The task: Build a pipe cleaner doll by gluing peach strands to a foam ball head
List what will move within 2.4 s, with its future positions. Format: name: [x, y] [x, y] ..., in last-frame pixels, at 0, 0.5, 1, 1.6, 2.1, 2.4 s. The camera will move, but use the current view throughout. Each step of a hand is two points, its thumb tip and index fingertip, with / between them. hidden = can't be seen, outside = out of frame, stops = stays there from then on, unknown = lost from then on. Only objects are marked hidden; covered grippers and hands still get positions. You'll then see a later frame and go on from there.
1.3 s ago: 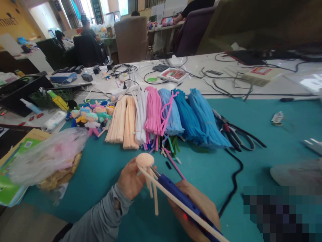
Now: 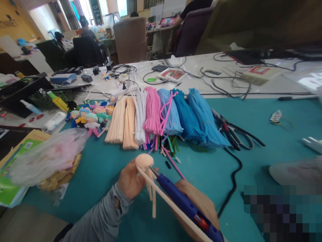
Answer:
left hand: [137, 162]/[141, 158] [135, 161]/[141, 163] [133, 163]/[140, 164] stops

